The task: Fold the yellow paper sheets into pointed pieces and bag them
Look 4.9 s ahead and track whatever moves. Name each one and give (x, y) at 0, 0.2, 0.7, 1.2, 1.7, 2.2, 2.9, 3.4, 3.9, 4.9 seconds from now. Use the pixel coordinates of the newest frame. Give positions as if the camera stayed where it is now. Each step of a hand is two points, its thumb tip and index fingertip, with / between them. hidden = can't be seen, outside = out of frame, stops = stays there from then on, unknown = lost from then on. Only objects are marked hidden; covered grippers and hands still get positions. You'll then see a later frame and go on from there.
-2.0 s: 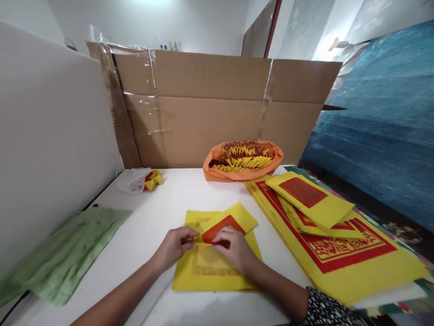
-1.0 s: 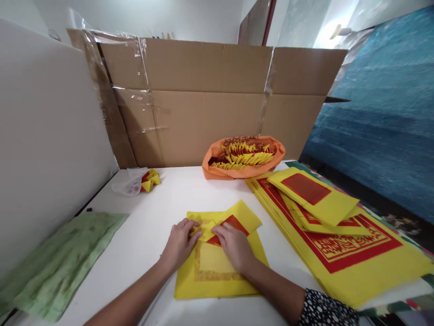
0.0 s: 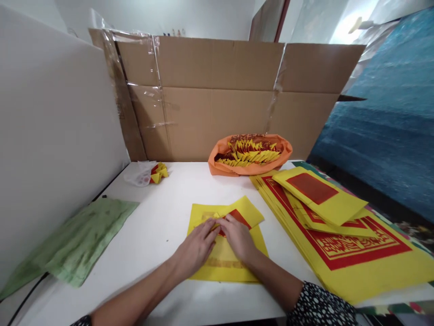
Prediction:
left hand: (212, 241)/(222, 228) (218, 250)/(222, 231) (219, 249)/(221, 236) (217, 237)/(226, 222) (220, 227)/(221, 227) (205, 237)/(220, 228) (204, 220)/(206, 213) (204, 218)/(208, 208) (208, 225)/(214, 223) (225, 230)/(233, 211)
right hand: (222, 226)/(214, 224) (222, 225)/(213, 222) (238, 251)/(232, 247) (240, 239)/(241, 244) (231, 226)/(235, 223) (243, 216)/(237, 202) (224, 226)/(223, 219) (226, 222)/(221, 221) (226, 225)/(222, 228) (242, 217)/(244, 215)

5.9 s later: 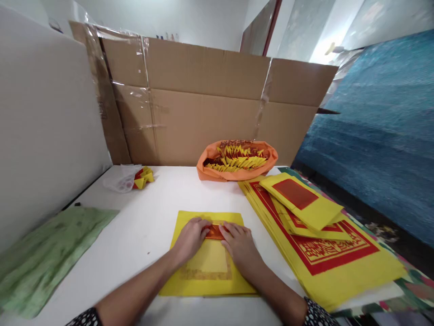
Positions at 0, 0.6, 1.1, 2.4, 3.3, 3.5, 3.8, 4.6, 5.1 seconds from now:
left hand: (206, 229)/(212, 227) (207, 227)/(214, 226) (208, 236)/(209, 222) (207, 261)/(220, 238) (213, 236)/(206, 239) (212, 235)/(206, 239) (211, 234)/(205, 238) (207, 237)/(211, 221) (207, 231)/(203, 208)
right hand: (224, 240)/(218, 227) (224, 238)/(219, 225) (217, 266)/(211, 234) (220, 251)/(218, 255) (207, 295)/(209, 255) (207, 296)/(210, 255) (206, 298)/(209, 254) (214, 244)/(214, 213) (212, 223)/(210, 207)

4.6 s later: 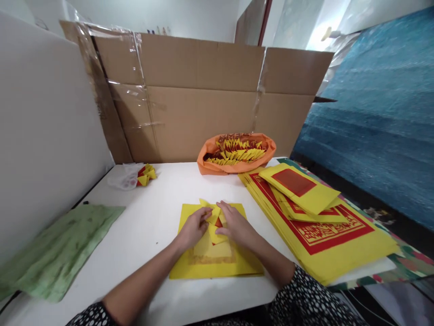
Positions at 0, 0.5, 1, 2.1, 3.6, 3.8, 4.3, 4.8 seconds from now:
yellow paper sheet with red square: (216, 223) (214, 215) (221, 242) (220, 227) (216, 223) (213, 221) (214, 219) (218, 222)
left hand: (210, 226)/(214, 211) (210, 220)/(205, 199) (213, 239)/(223, 235) (217, 227)/(213, 231) (214, 217)/(213, 219) (211, 214)/(211, 218) (215, 223)/(213, 220) (207, 226)/(220, 223)
right hand: (217, 232)/(215, 204) (214, 212)/(211, 197) (230, 256)/(215, 255) (206, 285)/(214, 242) (220, 240)/(219, 220) (215, 238)/(217, 232) (215, 229)/(223, 238) (217, 227)/(224, 208)

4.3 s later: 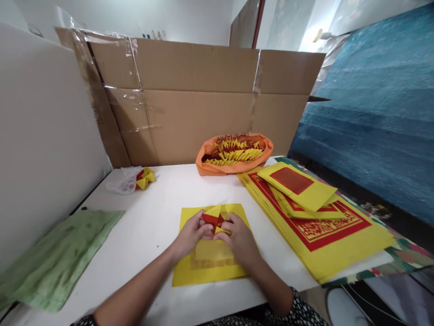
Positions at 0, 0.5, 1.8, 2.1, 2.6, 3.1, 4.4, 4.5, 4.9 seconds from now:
yellow paper sheet with red square: (214, 220) (219, 222) (212, 218) (212, 200) (211, 149) (222, 146) hidden hidden hidden
yellow paper sheet with red square: (211, 249) (211, 249) (211, 249) (211, 249) (211, 249) (211, 249) (211, 226) (212, 225) (215, 232)
left hand: (215, 224)/(214, 221) (207, 227)/(220, 224) (212, 223)/(208, 211) (201, 209)/(197, 198) (201, 218)/(204, 221) (201, 222)/(206, 226) (222, 252)/(226, 253) (222, 249)/(223, 252) (213, 242)/(225, 236)
right hand: (216, 230)/(224, 239) (217, 228)/(224, 209) (219, 228)/(219, 213) (222, 202)/(213, 197) (209, 155)/(212, 151) (219, 153)/(221, 148) (248, 256)/(235, 232) (244, 255)/(235, 242) (230, 224)/(233, 225)

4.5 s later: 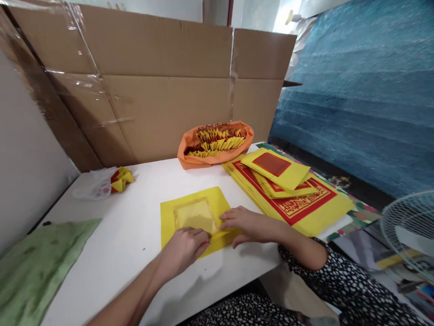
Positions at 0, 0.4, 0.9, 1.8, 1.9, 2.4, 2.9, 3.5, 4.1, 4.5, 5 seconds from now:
yellow paper sheet with red square: (198, 221) (203, 227) (201, 220) (199, 221) (199, 221) (199, 221) (197, 223) (208, 215) (208, 212) (209, 211) (210, 209)
left hand: (210, 242)/(212, 244) (202, 237)/(213, 228) (203, 230)/(206, 215) (204, 232)/(207, 216) (208, 237)/(207, 216) (207, 260)/(207, 220) (179, 242)/(190, 229) (178, 230)/(181, 227) (176, 220)/(185, 218) (176, 220)/(184, 219) (197, 239)/(203, 224)
right hand: (233, 243)/(223, 233) (217, 216)/(220, 216) (212, 201)/(215, 203) (213, 201)/(216, 204) (213, 200)/(215, 201) (211, 282)/(204, 234) (219, 230)/(217, 210) (200, 229)/(201, 232) (202, 218)/(194, 220) stops

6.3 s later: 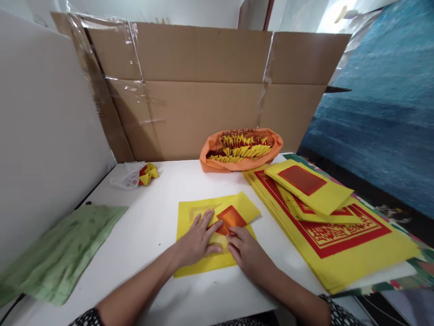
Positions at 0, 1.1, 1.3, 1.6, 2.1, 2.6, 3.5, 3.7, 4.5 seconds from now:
yellow paper sheet with red square: (229, 219) (223, 211) (225, 216) (223, 215) (223, 213) (223, 214) (226, 217) (228, 216) (213, 222)
left hand: (221, 250)/(222, 222) (202, 227)/(208, 227) (209, 237)/(215, 235) (198, 225)/(203, 217) (197, 213)/(203, 212) (198, 212)/(204, 216) (202, 236)/(210, 224) (202, 239)/(224, 228) (209, 231)/(215, 224)
right hand: (232, 243)/(224, 239) (237, 214)/(229, 192) (218, 238)/(216, 222) (212, 233)/(217, 230) (220, 219)/(214, 214) (220, 216)/(214, 216) (242, 211)/(244, 218) (246, 206)/(240, 202) (227, 223)/(222, 225)

